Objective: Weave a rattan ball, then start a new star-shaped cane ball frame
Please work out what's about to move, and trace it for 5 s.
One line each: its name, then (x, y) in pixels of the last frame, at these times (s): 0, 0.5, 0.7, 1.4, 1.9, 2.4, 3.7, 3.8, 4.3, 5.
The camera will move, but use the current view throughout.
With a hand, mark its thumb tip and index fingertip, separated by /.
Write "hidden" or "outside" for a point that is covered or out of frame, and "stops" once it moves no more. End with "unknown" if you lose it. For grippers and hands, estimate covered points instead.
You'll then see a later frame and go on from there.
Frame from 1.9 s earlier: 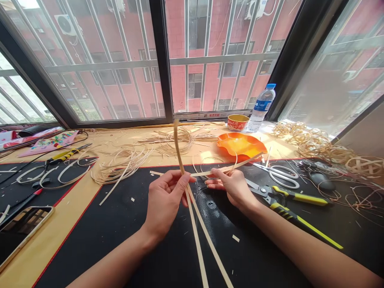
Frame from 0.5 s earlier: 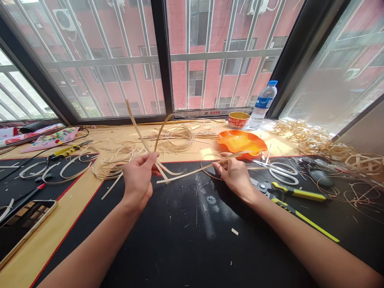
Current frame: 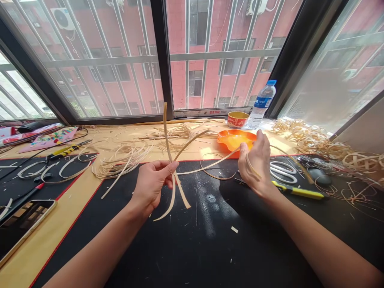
flat cane strip: (173, 166) (174, 166) (168, 162) (191, 192) (188, 190) (192, 185) (203, 220) (205, 219) (207, 216) (209, 220)
flat cane strip: (171, 160) (171, 159) (165, 156) (194, 193) (192, 195) (194, 197) (230, 199) (216, 208) (212, 212) (215, 218)
flat cane strip: (270, 146) (247, 156) (238, 160) (202, 175) (217, 164) (221, 165) hidden hidden hidden (223, 163)
left hand: (184, 162)/(178, 167) (184, 161)/(179, 167) (180, 157)/(175, 163) (202, 183)/(194, 189) (198, 184)/(190, 190) (198, 185)/(193, 191) (218, 228)/(204, 220) (217, 233)/(204, 223) (213, 229)/(204, 226) (207, 241)/(192, 233)
right hand: (241, 145)/(252, 133) (211, 171)/(203, 166) (210, 172)/(200, 162) (200, 168)/(202, 172) (213, 160)/(218, 160) (216, 162)/(212, 160) (219, 188)/(216, 182) (210, 203)/(206, 195) (204, 207)/(206, 205) (205, 213)/(208, 209)

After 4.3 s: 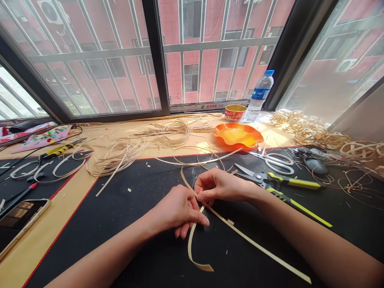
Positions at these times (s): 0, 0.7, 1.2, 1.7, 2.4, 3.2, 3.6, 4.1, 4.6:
flat cane strip: (207, 206) (210, 211) (212, 213) (212, 213) (209, 216) (212, 212) stops
left hand: (208, 223)/(198, 220) (201, 235)/(186, 228) (203, 230)/(203, 238) (203, 226)/(194, 237) (200, 224)/(189, 231) (199, 226)/(189, 241) (198, 225)/(195, 239) (195, 228)/(199, 235) (200, 225)/(208, 218)
right hand: (198, 201)/(200, 199) (200, 207)/(202, 203) (201, 207)/(202, 205) (201, 205)/(197, 205) (195, 201)/(195, 204) (191, 202)/(191, 203) (193, 201)/(189, 201) (212, 223)/(210, 215) (209, 218)/(211, 217)

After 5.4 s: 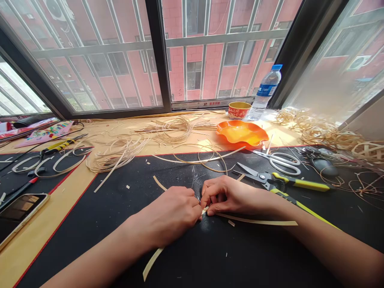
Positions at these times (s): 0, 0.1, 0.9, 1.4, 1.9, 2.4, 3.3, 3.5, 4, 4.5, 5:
left hand: (202, 216)/(196, 223) (202, 223)/(192, 226) (201, 228)/(192, 234) (201, 230)/(190, 233) (184, 245)/(210, 198) (199, 196)/(204, 172) (194, 178)/(201, 154) (202, 199)/(197, 138) (200, 201)/(203, 175) (197, 231)/(205, 228) (193, 221)/(202, 230)
right hand: (207, 217)/(204, 214) (206, 217)/(204, 213) (214, 181)/(223, 183) (209, 204)/(206, 205) (208, 214)/(203, 215) (207, 214)/(204, 216) (208, 214)/(204, 215) (208, 214)/(206, 216) (209, 213)/(206, 215) (208, 216)/(202, 201) (213, 215)/(206, 206)

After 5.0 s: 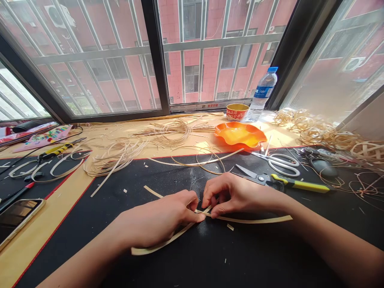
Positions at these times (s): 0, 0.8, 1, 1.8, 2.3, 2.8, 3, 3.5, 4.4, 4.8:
left hand: (190, 226)/(200, 236) (187, 226)/(201, 228) (185, 219)/(201, 228) (191, 223)/(196, 233) (188, 225)/(198, 233) (182, 224)/(201, 233) (187, 226)/(204, 231) (188, 228)/(203, 230) (190, 229)/(200, 233) (189, 233)/(199, 233)
right hand: (210, 220)/(205, 210) (210, 227)/(203, 216) (210, 226)/(203, 216) (235, 234)/(231, 231) unknown

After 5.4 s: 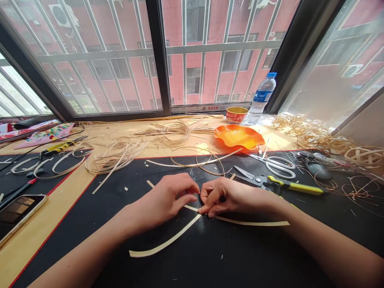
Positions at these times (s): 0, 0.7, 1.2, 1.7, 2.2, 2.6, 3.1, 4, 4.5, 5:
flat cane strip: (216, 158) (216, 158) (216, 138) (168, 184) (153, 175) (129, 186) (189, 210) stops
left hand: (195, 197)/(197, 199) (193, 147)/(198, 151) (201, 128)/(203, 135) (174, 183)/(167, 188) (158, 180)/(151, 185) (137, 191)/(128, 196) (194, 210)/(186, 211) (183, 208)/(188, 220) (189, 211)/(191, 215) (185, 205)/(190, 206)

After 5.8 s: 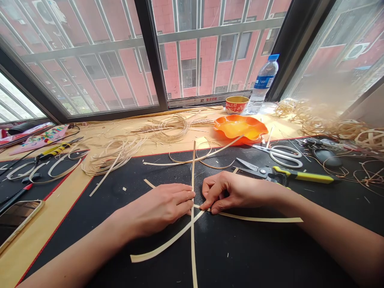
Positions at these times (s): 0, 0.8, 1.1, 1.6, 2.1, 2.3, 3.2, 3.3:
left hand: (191, 208)/(192, 212) (197, 210)/(197, 218) (204, 226)/(199, 217) (202, 232)/(204, 212) (202, 228)/(203, 218) (200, 224)/(199, 218) (200, 237)/(199, 209) (200, 238)/(199, 210)
right hand: (212, 218)/(203, 214) (211, 218)/(202, 214) (209, 218)/(204, 214) (207, 218)/(201, 200) (209, 216)/(193, 187) (209, 215)/(192, 186) (209, 216)/(190, 180) (209, 215)/(191, 179)

